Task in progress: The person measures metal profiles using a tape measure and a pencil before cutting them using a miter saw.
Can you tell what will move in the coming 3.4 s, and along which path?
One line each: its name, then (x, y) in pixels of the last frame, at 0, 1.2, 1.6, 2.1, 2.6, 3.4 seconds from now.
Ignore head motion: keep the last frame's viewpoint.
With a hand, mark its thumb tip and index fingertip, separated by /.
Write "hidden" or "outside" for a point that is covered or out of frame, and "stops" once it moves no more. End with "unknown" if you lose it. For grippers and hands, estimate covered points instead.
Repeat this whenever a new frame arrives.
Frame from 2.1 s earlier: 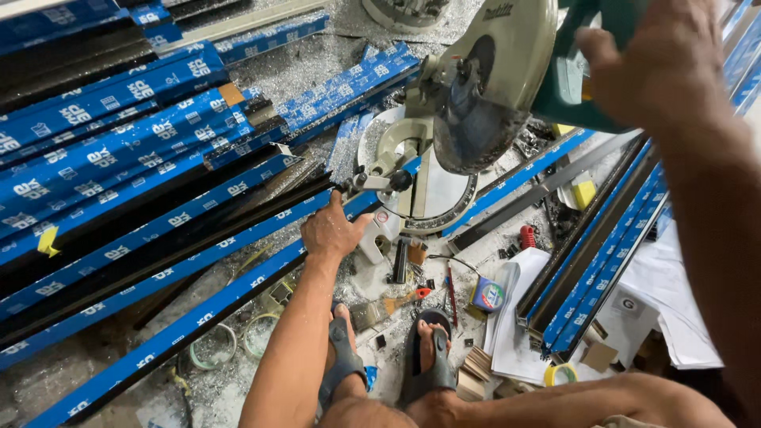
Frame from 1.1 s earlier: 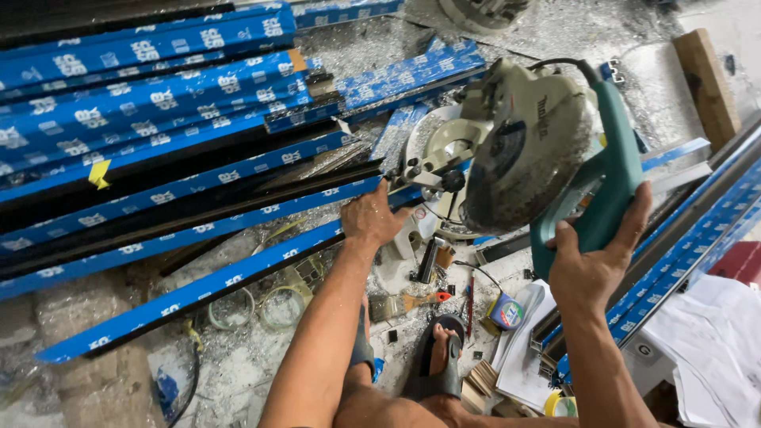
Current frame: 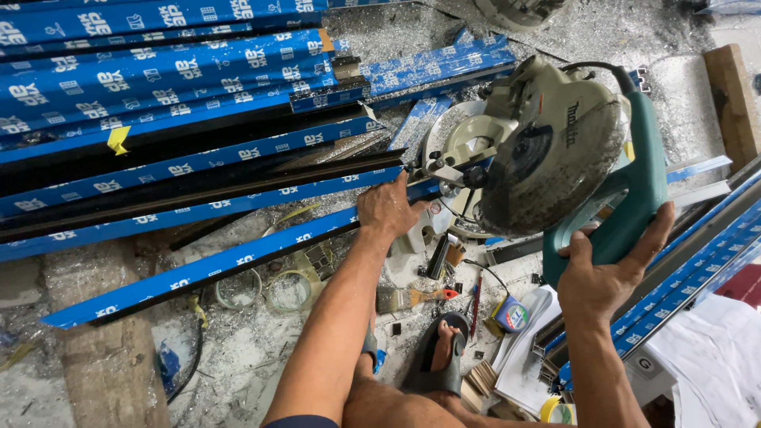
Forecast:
miter saw with teal handle: (555, 157) (537, 162) (533, 160) (528, 160) (601, 128) (591, 133)
right hand: (585, 233)/(675, 210) (551, 247)/(623, 233) (546, 247)/(616, 235) (521, 247)/(592, 240) (709, 150)/outside (473, 200)/(467, 207)

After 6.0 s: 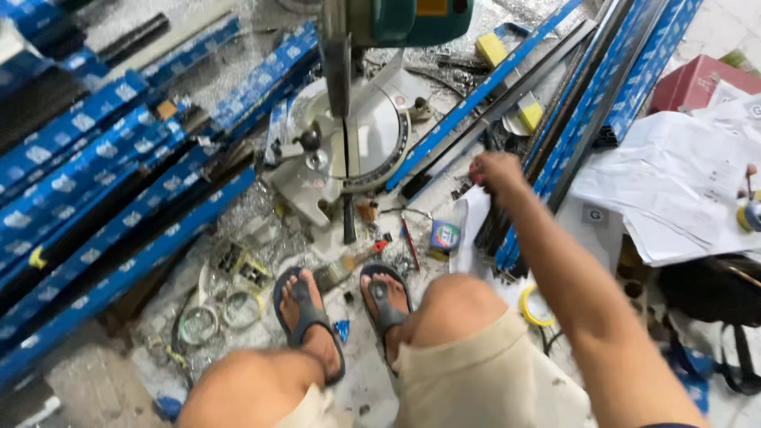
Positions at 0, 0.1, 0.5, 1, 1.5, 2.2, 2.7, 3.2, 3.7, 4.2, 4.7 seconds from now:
blue-wrapped metal profile: (485, 90) (485, 90) (488, 83) (507, 104) (565, 155) (234, 281) (293, 244) (304, 230) (288, 234) (215, 241) (188, 262)
short black strip: hidden (464, 188) (433, 169) (495, 191) (598, 276) (468, 182) (372, 208) hidden hidden hidden hidden
right hand: (478, 158)/(476, 164) (449, 159)/(452, 164) (418, 148)/(426, 154) (483, 166)/(486, 172) (579, 300)/(579, 289) (443, 205)/(463, 160) (388, 178)/(389, 187) (362, 185)/(387, 199) (331, 189)/(350, 197) (340, 210)/(336, 190) outside

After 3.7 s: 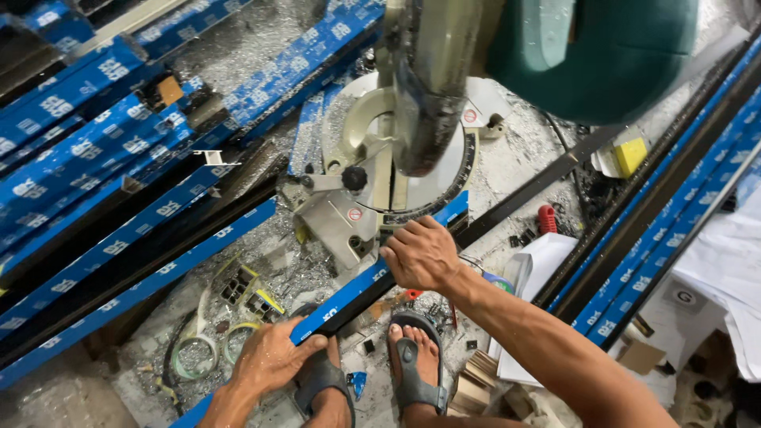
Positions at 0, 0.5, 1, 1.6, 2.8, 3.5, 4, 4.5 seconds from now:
miter saw with teal handle: (440, 95) (440, 95) (440, 95) (431, 102) (426, 119) (429, 119) (438, 103) (443, 83)
blue-wrapped metal profile: (321, 321) (224, 300) (188, 323) (172, 337) (176, 337) (171, 338) stops
left hand: (323, 334)/(311, 329) (256, 286)/(230, 281) (320, 232)/(290, 208) (322, 225)/(295, 198) (329, 222)/(300, 196) (327, 222)/(300, 199) (327, 221)/(301, 201) (327, 221)/(294, 193)
right hand: (380, 246)/(401, 256) (387, 272)/(386, 247) (658, 47)/outside (457, 198)/(525, 79) (434, 224)/(466, 193) (436, 226)/(472, 194) (458, 204)/(503, 127) unknown

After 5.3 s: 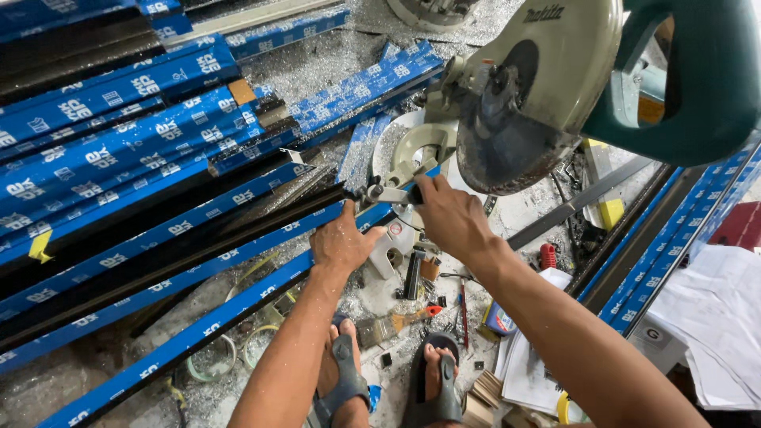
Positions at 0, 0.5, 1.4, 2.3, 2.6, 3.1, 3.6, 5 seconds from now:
miter saw with teal handle: (529, 101) (529, 101) (517, 132) (477, 153) (478, 152) (476, 154) (475, 158) (466, 164)
blue-wrapped metal profile: (244, 303) (244, 305) (220, 323) (199, 333) stops
right hand: (419, 207)/(421, 191) (402, 199)/(423, 197) (602, 158)/(694, 60) (520, 233)/(588, 200) (520, 236)/(589, 200) (517, 237)/(584, 205) (514, 242)/(577, 209) (493, 253)/(550, 231)

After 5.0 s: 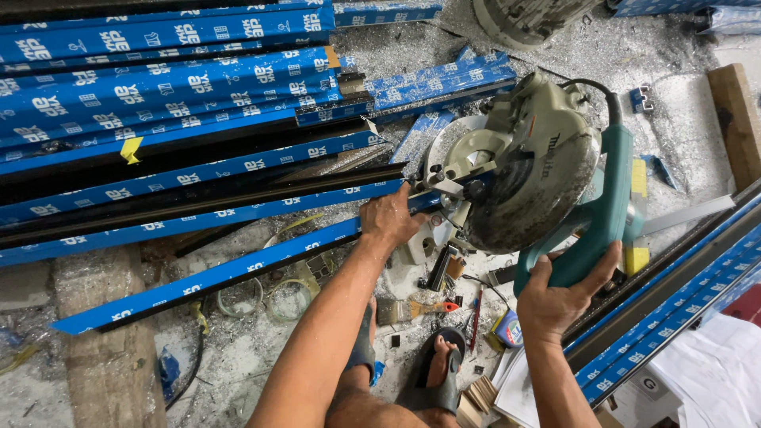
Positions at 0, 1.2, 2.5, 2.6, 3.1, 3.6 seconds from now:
miter saw with teal handle: (535, 172) (594, 147) (591, 163) stops
blue-wrapped metal profile: (259, 263) (278, 258) (336, 247) (338, 249) (314, 274) (320, 273)
left hand: (428, 217)/(404, 182) (433, 217)/(405, 183) (428, 222)/(398, 229) (428, 238)/(399, 243) (394, 264)/(393, 233) (490, 358)/(484, 331)
right hand: (548, 257)/(618, 246) (682, 178)/outside (459, 258)/(458, 268) (470, 272)/(458, 276) (512, 353)/(509, 315) (487, 348)/(488, 326)

